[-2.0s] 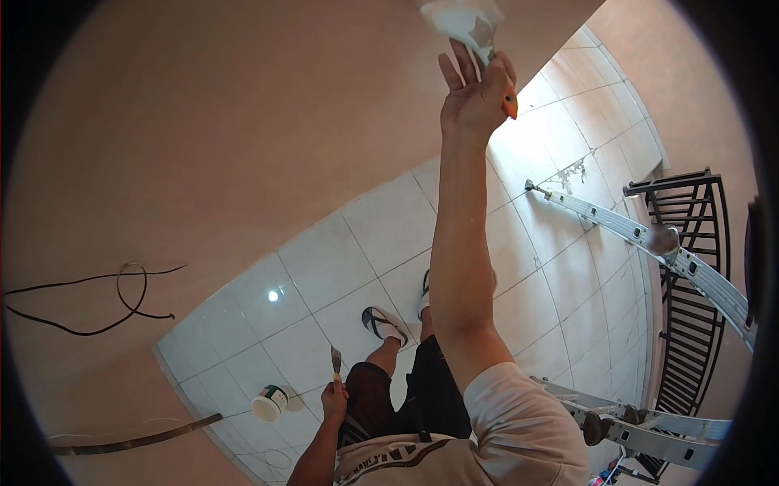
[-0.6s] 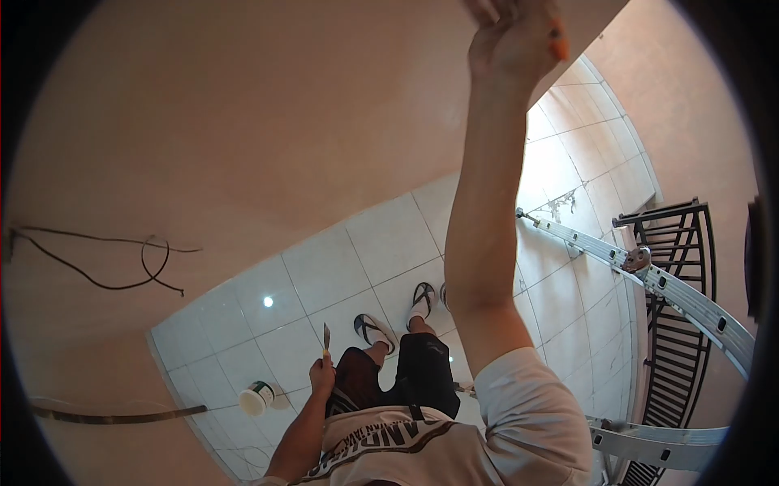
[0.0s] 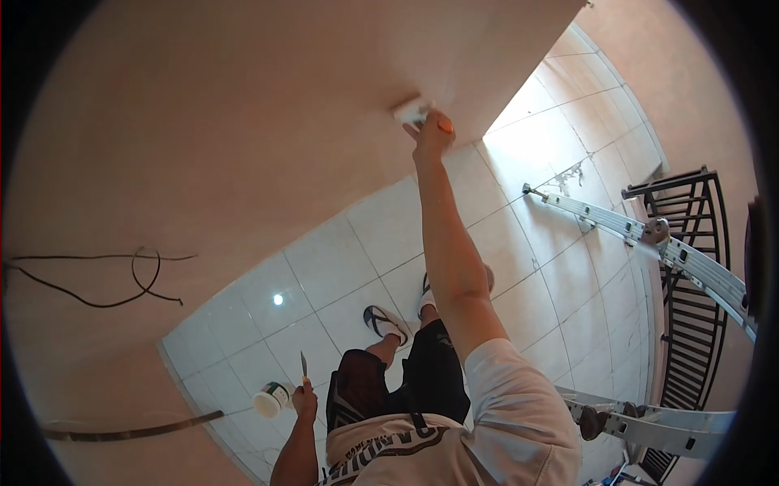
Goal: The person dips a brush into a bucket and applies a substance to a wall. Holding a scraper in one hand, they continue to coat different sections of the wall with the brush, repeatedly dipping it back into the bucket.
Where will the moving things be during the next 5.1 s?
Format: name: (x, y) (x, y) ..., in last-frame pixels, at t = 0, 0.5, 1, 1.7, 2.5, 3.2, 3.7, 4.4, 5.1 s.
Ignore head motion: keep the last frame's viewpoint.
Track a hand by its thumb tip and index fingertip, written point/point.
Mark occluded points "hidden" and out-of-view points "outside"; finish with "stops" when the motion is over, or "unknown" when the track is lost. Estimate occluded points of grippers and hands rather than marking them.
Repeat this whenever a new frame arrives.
wide white paintbrush with orange-tipped handle: (420, 117) (483, 53) (464, 99) (467, 212) (461, 128) (476, 148) (425, 172) (419, 184) (435, 168)
metal scraper with yellow handle: (304, 371) (322, 357) (333, 366) (387, 327) (358, 260) (345, 256) (332, 266) stops
left hand: (306, 378)/(312, 392) (324, 363)/(329, 378) (335, 370)/(340, 386) (386, 335)/(378, 345) (360, 269)/(360, 276) (348, 264)/(352, 268) (336, 273)/(340, 276) stops
right hand: (432, 112)/(429, 111) (499, 62)/(497, 57) (479, 101)/(475, 99) (478, 216)/(477, 214) (472, 135)/(468, 130) (470, 137)/(469, 127) (431, 170)/(430, 168) (424, 185)/(424, 182) (443, 174)/(443, 170)

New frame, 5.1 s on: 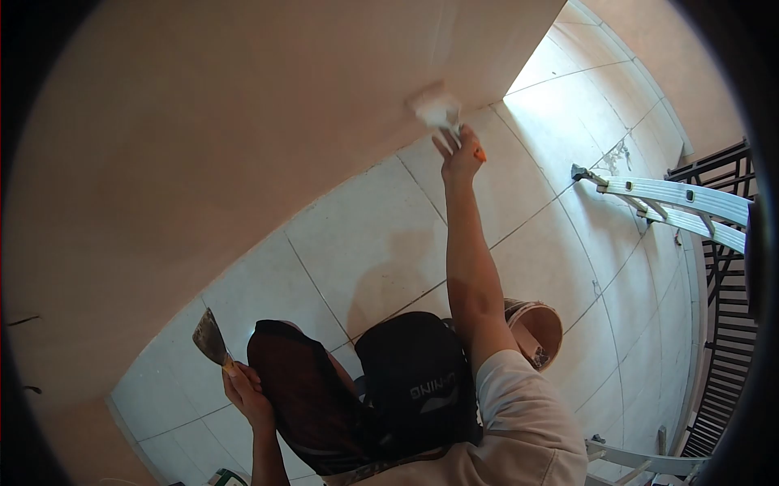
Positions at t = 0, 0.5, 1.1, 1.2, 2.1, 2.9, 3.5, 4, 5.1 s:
wide white paintbrush with orange-tipped handle: (447, 120) (464, 79) (468, 152) (464, 152) (484, 64) (466, 87) (596, 314) (545, 342) (537, 334)
metal scraper with yellow handle: (222, 356) (224, 352) (223, 353) (224, 353) (230, 336) (231, 337) (230, 398) hidden hidden
left hand: (228, 369)/(246, 370) (228, 366)/(245, 360) (229, 367)/(246, 362) (230, 367)/(246, 361) (235, 350)/(253, 354) (234, 351)/(253, 351) (254, 420)/(293, 389) unknown
right hand: (466, 130)/(462, 125) (493, 88)/(486, 83) (480, 155)/(480, 152) (477, 154)/(477, 151) (506, 85)/(500, 79) (491, 102)/(483, 99) (615, 323)/(610, 315) (558, 340)/(554, 338) (544, 333)/(540, 331)

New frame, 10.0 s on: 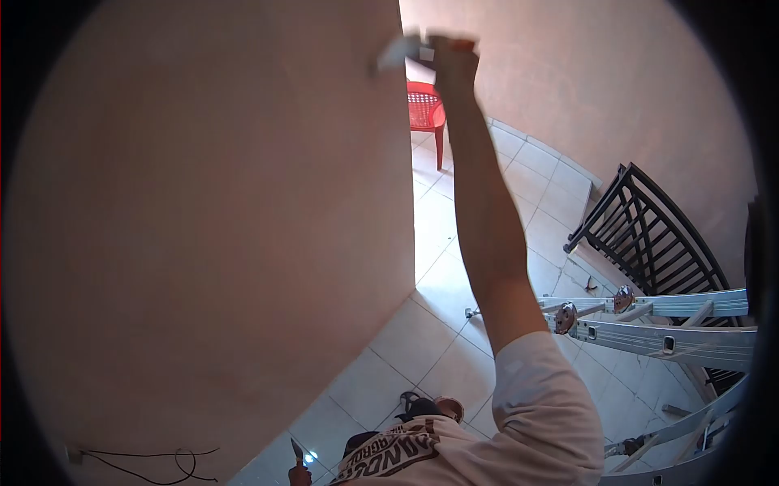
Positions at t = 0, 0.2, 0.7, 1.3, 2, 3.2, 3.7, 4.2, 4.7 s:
wide white paintbrush with orange-tipped handle: (413, 50) (417, 99) (421, 185) (423, 135) (423, 20) (374, 108) (359, 101) (334, 103) (310, 34)
metal scraper with yellow handle: (298, 457) (311, 454) (301, 452) (311, 448) (315, 451) (315, 452) (305, 447) (316, 457) (297, 448)
left hand: (296, 456)/(306, 467) (307, 452)/(317, 464) (299, 452)/(308, 465) (310, 450)/(319, 463) (313, 453)/(321, 465) (315, 455)/(324, 467) (304, 449)/(313, 460) (315, 459)/(323, 470) (298, 451)/(307, 462)
right hand: (434, 36)/(434, 38) outside (436, 177)/(431, 180) (402, 25)/(401, 20) (429, 18)/(422, 16) (408, 106)/(393, 106) (383, 85)/(376, 87) (364, 101)/(362, 98) (338, 19)/(331, 20)

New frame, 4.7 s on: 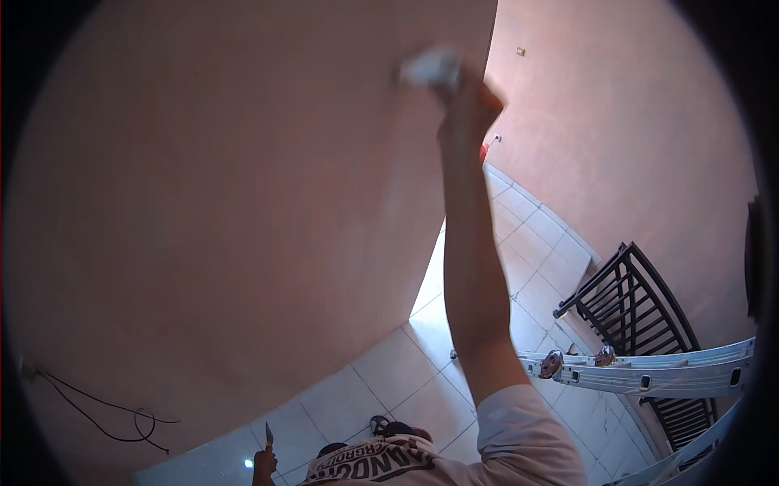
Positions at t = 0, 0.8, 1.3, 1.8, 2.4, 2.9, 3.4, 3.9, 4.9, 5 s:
wide white paintbrush with orange-tipped handle: (443, 73) (406, 188) outside (420, 169) outside (445, 96) outside outside (397, 166) (387, 239)
metal scraper with yellow handle: (269, 440) (263, 449) hidden hidden hidden hidden hidden (269, 467) (277, 465) (276, 465)
left hand: (269, 443)/(275, 457) (264, 452)/(268, 464) (274, 436)/(276, 446) (275, 429)/(277, 439) (275, 427)/(277, 438) (271, 432)/(274, 443) (273, 444)/(278, 455) (274, 468)/(276, 476) (275, 467)/(282, 479) (275, 467)/(282, 479)
right hand: (469, 72)/(460, 69) (427, 183)/(422, 181) outside/(471, 1) (442, 157)/(436, 157) outside (475, 97)/(469, 95) outside outside (422, 179)/(420, 172) (408, 243)/(407, 240)

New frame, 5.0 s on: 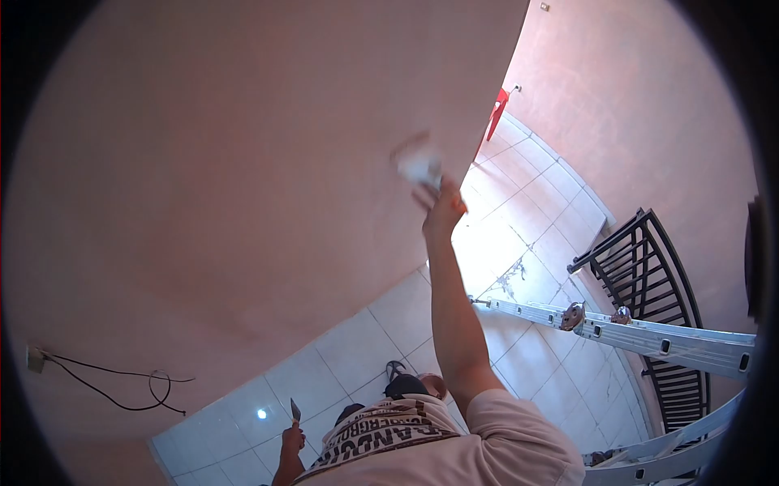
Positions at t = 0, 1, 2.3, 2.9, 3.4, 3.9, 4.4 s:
wide white paintbrush with orange-tipped handle: (425, 170) (420, 201) outside (436, 63) (391, 143) outside (370, 254)
metal scraper with yellow handle: (296, 417) (286, 409) (296, 406) (286, 413) (295, 432) (280, 429) (281, 446)
left hand: (295, 419)/(302, 432) (285, 411)/(292, 425) (295, 408)/(301, 420) (287, 413)/(294, 425) (295, 434)/(300, 446) (280, 431)/(288, 443) (280, 446)/(286, 459)
right hand: (449, 175)/(444, 173) (436, 197)/(433, 195) outside (469, 62)/(461, 58) (417, 159)/(414, 151) outside (388, 241)/(386, 238)

